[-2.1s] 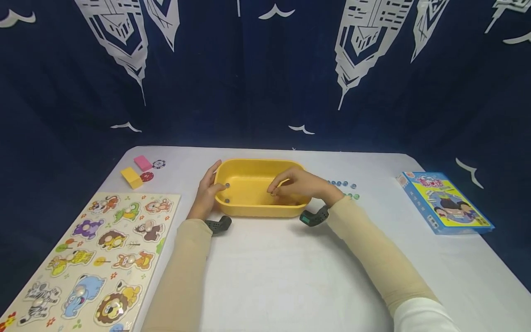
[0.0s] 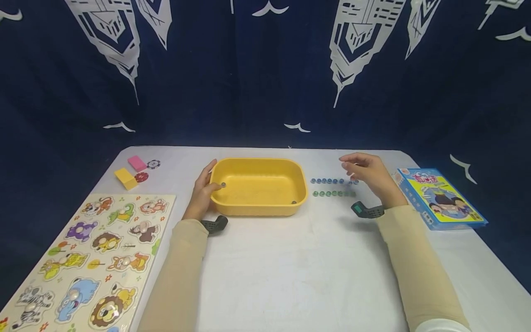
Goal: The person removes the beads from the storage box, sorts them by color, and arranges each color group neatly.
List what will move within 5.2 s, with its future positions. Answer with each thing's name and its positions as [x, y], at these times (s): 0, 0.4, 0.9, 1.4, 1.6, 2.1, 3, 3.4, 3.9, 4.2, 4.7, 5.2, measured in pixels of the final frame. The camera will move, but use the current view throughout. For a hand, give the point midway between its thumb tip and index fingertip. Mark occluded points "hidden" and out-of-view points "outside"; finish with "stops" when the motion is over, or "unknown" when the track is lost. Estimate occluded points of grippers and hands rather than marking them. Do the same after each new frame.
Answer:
green glass bead: hidden hidden hidden [269, 200] [273, 195] [324, 177] [358, 193] stops
blue glass bead: hidden hidden hidden hidden hidden hidden hidden hidden hidden hidden [271, 201] [289, 188]
right hand: [346, 163] [302, 181] [282, 205] [282, 204] [282, 198] [328, 178] [363, 193] [355, 178] [297, 185] [283, 200] [283, 206] [296, 187]

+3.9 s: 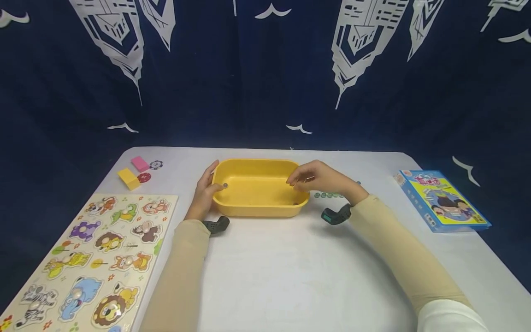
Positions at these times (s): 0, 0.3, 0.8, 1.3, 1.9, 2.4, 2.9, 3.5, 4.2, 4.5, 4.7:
blue glass bead: hidden hidden [272, 202] [290, 188] [367, 161] [365, 181] stops
green glass bead: [295, 204] [295, 204] [295, 204] [295, 204] [295, 204] [295, 204] [295, 204] [295, 204] [281, 202] [281, 200] [288, 194]
right hand: [298, 186] [285, 201] [285, 208] [298, 188] [370, 161] [371, 182] [365, 163] [306, 181] [295, 205] [290, 203] [295, 195]

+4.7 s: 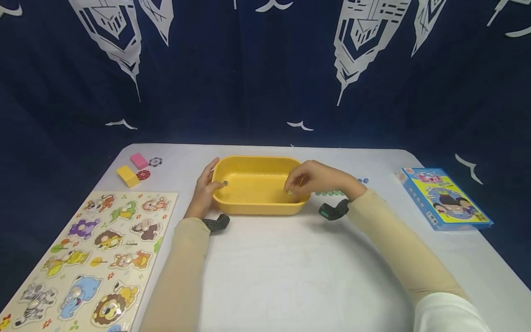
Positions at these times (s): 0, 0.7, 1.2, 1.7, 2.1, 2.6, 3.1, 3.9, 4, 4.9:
green glass bead: [289, 192] [364, 185] [368, 192] stops
green glass bead: hidden hidden hidden hidden hidden hidden [282, 199] [348, 166] [359, 168] [376, 193]
right hand: [296, 193] [368, 185] [376, 194] [353, 177] [309, 184] [300, 201] [295, 201] [351, 169] [362, 170] [380, 180]

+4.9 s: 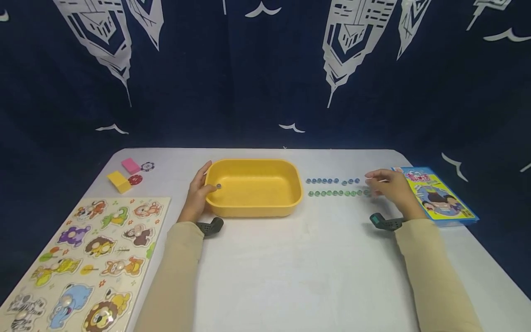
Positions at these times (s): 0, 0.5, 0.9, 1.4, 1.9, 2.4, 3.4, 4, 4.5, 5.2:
blue glass bead: hidden hidden hidden [270, 202] [269, 197] [311, 173] [366, 177] stops
right hand: [370, 180] [319, 180] [287, 190] [284, 205] [278, 198] [318, 175] [374, 178] [372, 179] [334, 163] [290, 202]

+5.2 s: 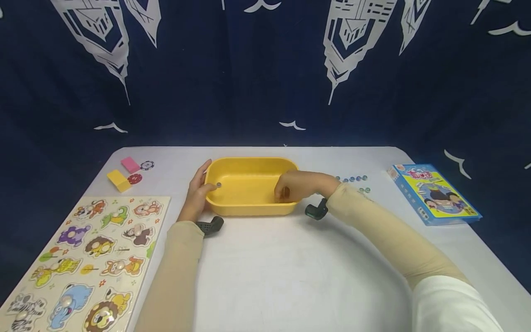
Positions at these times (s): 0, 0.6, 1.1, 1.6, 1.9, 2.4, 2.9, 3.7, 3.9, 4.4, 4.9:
blue glass bead: hidden [275, 201] [278, 191] [341, 165] [373, 164] [373, 176] stops
blue glass bead: [219, 184] [219, 184] [219, 184] [219, 184] [219, 184] [219, 184] [219, 184] [219, 184] [219, 184] [217, 185] [231, 170]
right hand: [291, 201] [294, 200] [285, 191] [346, 166] [378, 163] [381, 175] [382, 174] [268, 161] [245, 169] [226, 186] [238, 172]

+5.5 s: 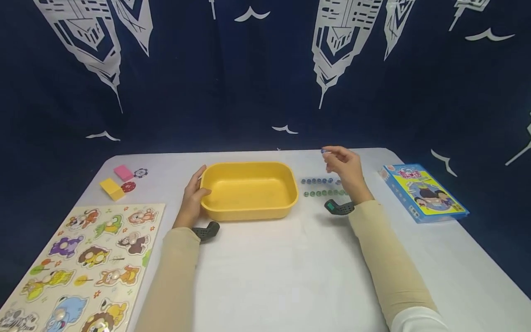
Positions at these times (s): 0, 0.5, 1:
blue glass bead: [324, 151] [370, 168] [367, 178]
right hand: [328, 151] [378, 167] [378, 177]

